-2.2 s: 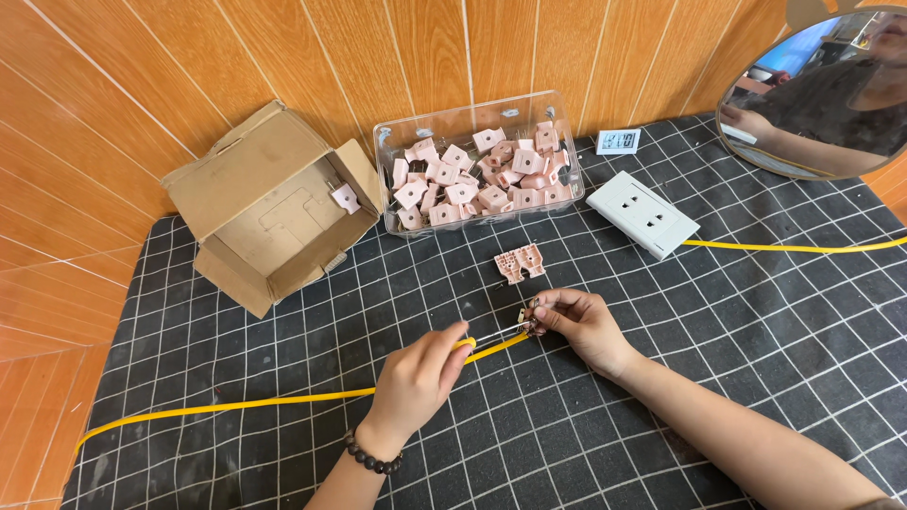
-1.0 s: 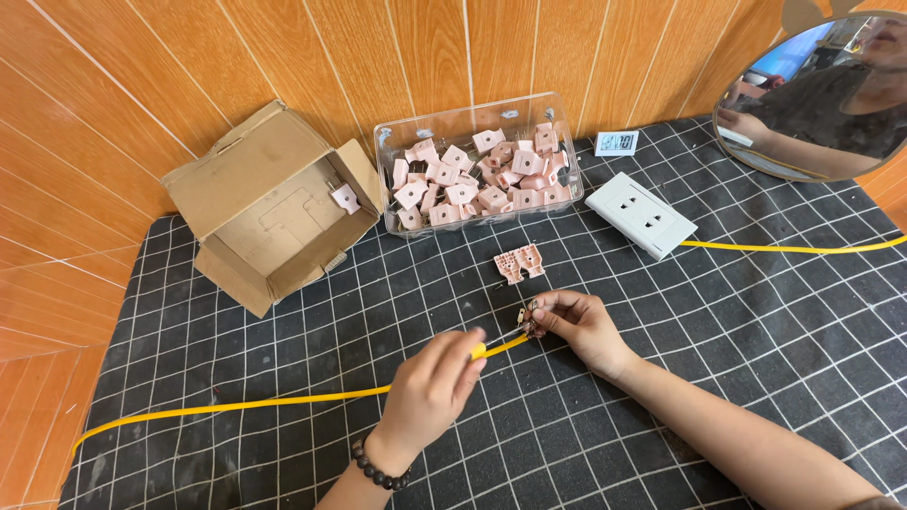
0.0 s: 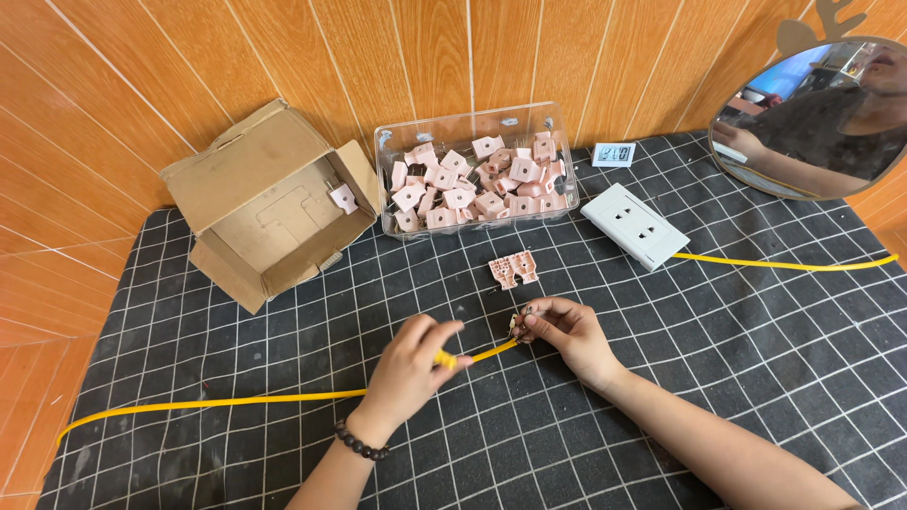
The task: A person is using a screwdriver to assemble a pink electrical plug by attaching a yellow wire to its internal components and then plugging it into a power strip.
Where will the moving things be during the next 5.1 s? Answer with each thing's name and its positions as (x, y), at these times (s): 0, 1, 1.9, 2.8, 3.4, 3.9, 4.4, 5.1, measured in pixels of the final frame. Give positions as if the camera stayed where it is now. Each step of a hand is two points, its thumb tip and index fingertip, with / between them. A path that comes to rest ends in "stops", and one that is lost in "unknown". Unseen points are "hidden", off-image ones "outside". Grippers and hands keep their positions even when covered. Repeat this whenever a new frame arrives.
yellow and blue screwdriver: (446, 360) (452, 386) (451, 387) (454, 388) (455, 388) (455, 386) (453, 379) (437, 365)
left hand: (468, 365)/(459, 330) (472, 361)/(464, 358) (471, 363)/(465, 359) (478, 363)/(470, 363) (476, 363)/(468, 369) (475, 361)/(466, 369) (473, 358)/(463, 365) (456, 344)/(457, 331)
right hand: (529, 318)/(524, 314) (518, 333)/(514, 322) (522, 335)/(518, 327) (539, 324)/(530, 315) (537, 327)/(529, 316) (535, 327)/(528, 317) (532, 329)/(525, 324) (535, 317)/(525, 311)

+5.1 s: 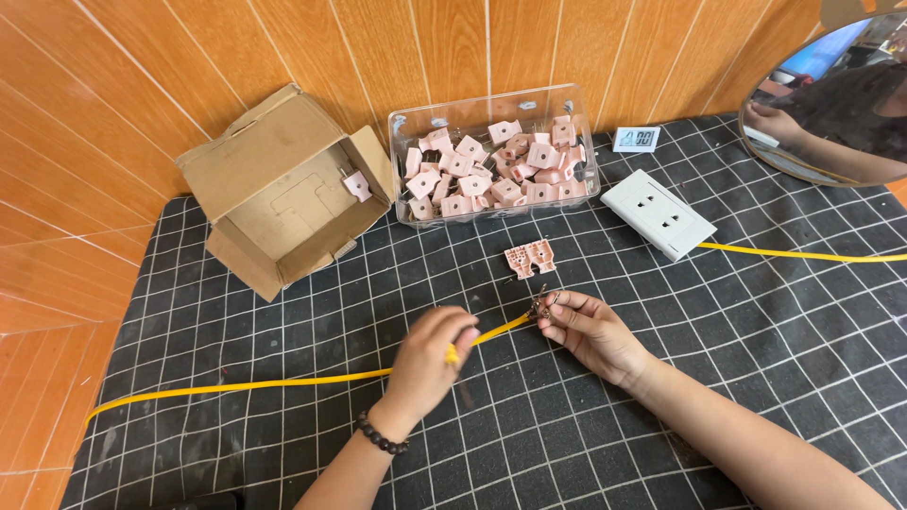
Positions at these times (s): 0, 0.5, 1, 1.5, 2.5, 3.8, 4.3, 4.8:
yellow and blue screwdriver: (452, 356) (459, 323) (466, 339) (466, 339) (470, 334) (474, 337) (425, 295) (423, 308)
left hand: (472, 335)/(473, 321) (463, 338)/(457, 317) (473, 345)/(470, 340) (471, 344)/(468, 340) (473, 344)/(471, 326) (467, 343)/(479, 319) (426, 301)/(425, 280) (474, 338)/(469, 311)
right hand: (552, 308)/(542, 302) (551, 311)/(541, 304) (549, 314)/(539, 305) (548, 316)/(538, 307) (545, 314)/(536, 306) (543, 313)/(536, 309) (537, 313)/(531, 308) (536, 322)/(531, 317)

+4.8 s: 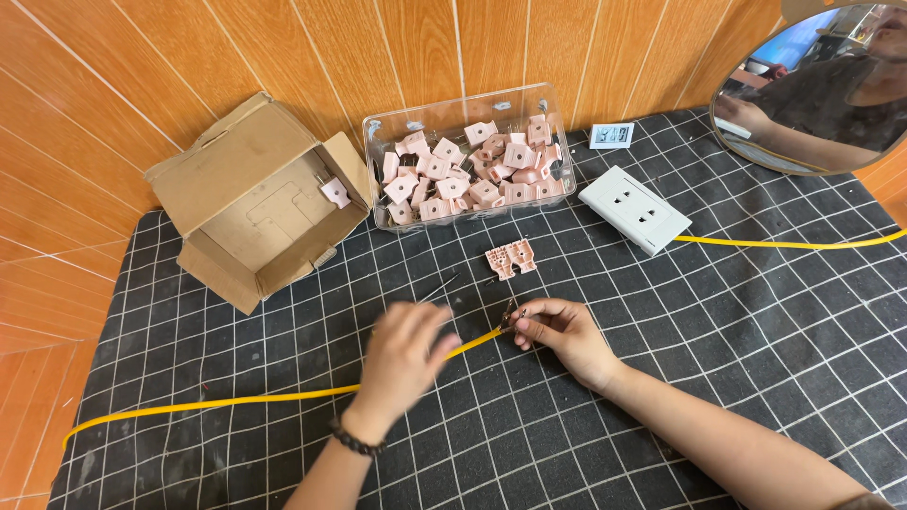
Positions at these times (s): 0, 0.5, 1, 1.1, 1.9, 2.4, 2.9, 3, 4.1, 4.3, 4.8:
yellow cable with metal prongs: (296, 395) (298, 405) (299, 402) (299, 405) (312, 401) (311, 411) (310, 415) (310, 416) (308, 411) (308, 416) (303, 426)
pink plug base half: (499, 262) (498, 264) (512, 273) (516, 283) (525, 292) (517, 293) (516, 295) (513, 296) (516, 317) (515, 314) (516, 324)
left hand: (456, 342)/(450, 315) (465, 352)/(468, 331) (463, 346)/(465, 322) (472, 343)/(474, 317) (487, 340)/(492, 306) (470, 349)/(498, 313) (469, 350)/(493, 313) (469, 351)/(493, 314) (499, 344)/(502, 331) (493, 341)/(496, 335) (500, 349)/(493, 331)
right hand: (518, 324)/(512, 319) (516, 290)/(513, 257) (509, 303)/(508, 259) (517, 311)/(513, 267) (525, 294)/(504, 293) (520, 303)/(500, 290) (521, 304)/(499, 297) (518, 307)/(496, 294) (511, 327)/(496, 318) (511, 322)/(499, 332) (514, 332)/(506, 313)

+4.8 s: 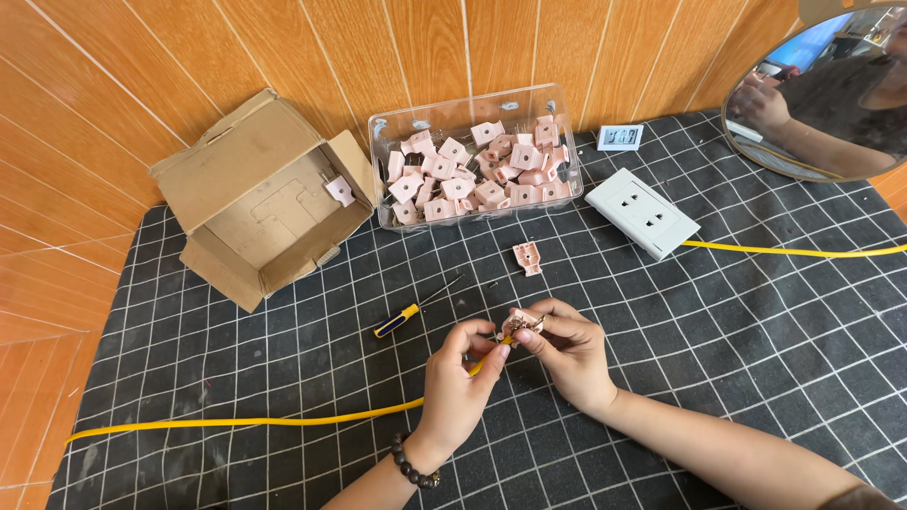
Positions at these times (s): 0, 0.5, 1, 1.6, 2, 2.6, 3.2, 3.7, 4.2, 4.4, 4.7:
pink plug base half: (520, 324) (517, 322) (512, 330) (506, 335) (504, 341) (501, 341) (505, 325) (507, 326) (518, 318) (516, 325) (511, 329)
pink plug cover half: (527, 256) (527, 256) (527, 256) (527, 256) (527, 256) (527, 256) (527, 256) (527, 256) (527, 256) (535, 257) (511, 284)
left hand: (504, 349)/(497, 331) (506, 348)/(511, 335) (505, 348)/(507, 346) (491, 338)/(497, 323) (494, 339)/(500, 327) (491, 334)/(497, 320) (504, 353)/(509, 347) (510, 346)/(504, 378) (497, 257)/(500, 265) (541, 269)/(545, 244) (516, 294)/(519, 259)
right hand: (518, 333)/(510, 313) (515, 329)/(507, 319) (505, 342)/(503, 326) (495, 347)/(495, 345) (492, 352)/(497, 358) (490, 353)/(495, 356) (497, 329)/(498, 335) (504, 330)/(490, 338) (511, 310)/(495, 318) (508, 317)/(493, 326) (503, 325)/(489, 332)

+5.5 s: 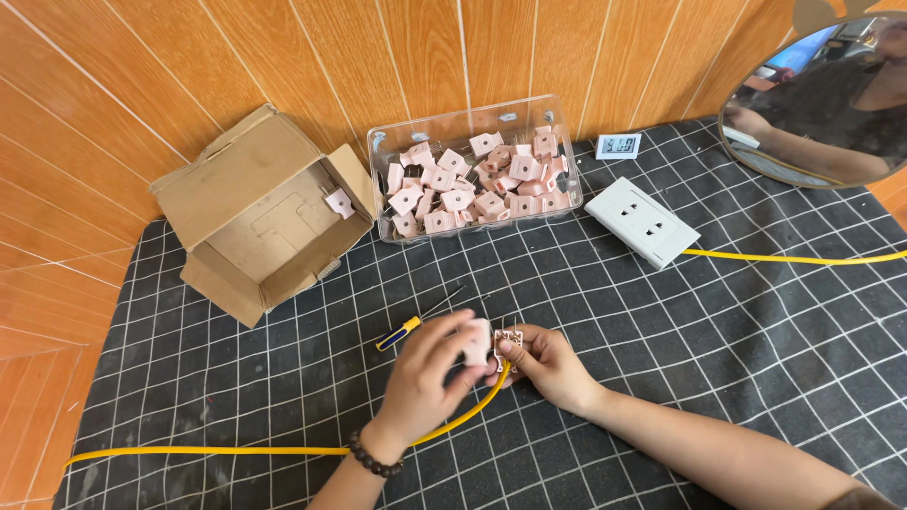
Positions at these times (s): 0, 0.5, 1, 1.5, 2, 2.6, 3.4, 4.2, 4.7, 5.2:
yellow cable with metal prongs: (305, 450) (304, 453) (305, 454) (304, 454) (295, 469) (302, 475) (308, 436) (307, 444) (304, 462) (305, 452)
pink plug base half: (507, 344) (508, 358) (507, 358) (511, 354) (489, 437) (488, 451) (516, 331) (505, 349) (498, 364) (519, 343)
pink plug cover half: (476, 343) (498, 357) (497, 357) (507, 353) (487, 433) (487, 450) (516, 330) (505, 349) (498, 365) (519, 343)
small dark screw: (490, 295) (490, 295) (490, 295) (490, 295) hidden hidden (470, 337) (502, 358) hidden hidden
left hand: (486, 370)/(480, 333) (503, 380)/(505, 346) (495, 375)/(503, 346) (510, 387)/(510, 352) (490, 354)/(488, 311) (475, 328)/(484, 322) (472, 348)/(474, 336) (502, 362)/(496, 324) (509, 375)/(500, 361) (431, 333)/(434, 316)
right hand: (502, 345)/(492, 353) (498, 356)/(485, 351) (504, 372)/(484, 358) (496, 366)/(487, 360) (486, 447)/(466, 428) (496, 452)/(467, 435) (500, 342)/(493, 325) (494, 370)/(489, 320) (497, 388)/(500, 342) (512, 355)/(502, 352)

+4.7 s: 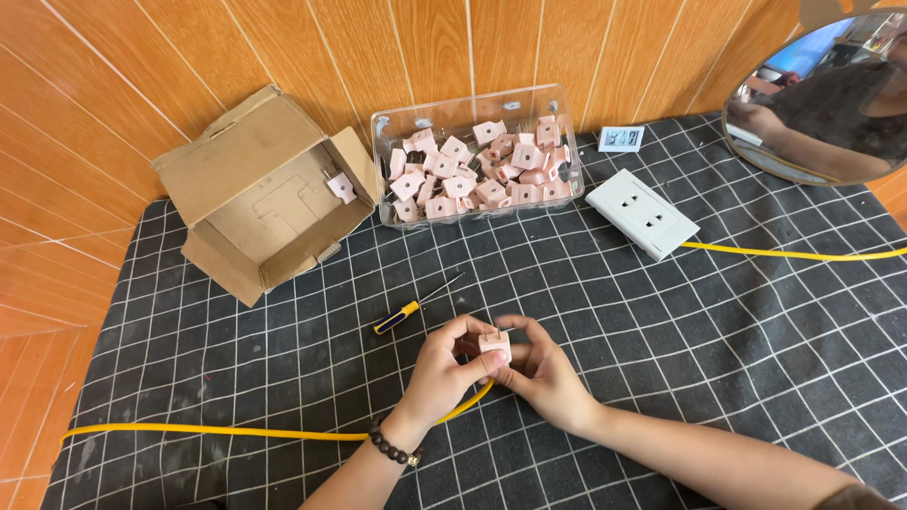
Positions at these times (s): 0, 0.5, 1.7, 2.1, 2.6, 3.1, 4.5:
yellow and blue screwdriver: (408, 309) (412, 308) (475, 339) (474, 340) (487, 337) (470, 332) (477, 334)
yellow cable with metal prongs: (300, 435) (302, 426) (310, 392) stops
pink plug base half: (495, 347) (516, 328) (534, 284) (530, 287) (525, 294) stops
pink plug cover half: (495, 347) (516, 328) (534, 284) (530, 287) (524, 294) stops
left hand: (506, 357)/(497, 344) (429, 315)/(432, 299) (479, 345)/(477, 329) (475, 342)/(475, 333) (488, 350)/(484, 342) (476, 342)/(472, 319) (469, 340)/(483, 337)
right hand: (493, 370)/(497, 326) (508, 339)/(499, 337) (528, 297)/(517, 284) (523, 300)/(515, 288) (519, 309)/(517, 291) stops

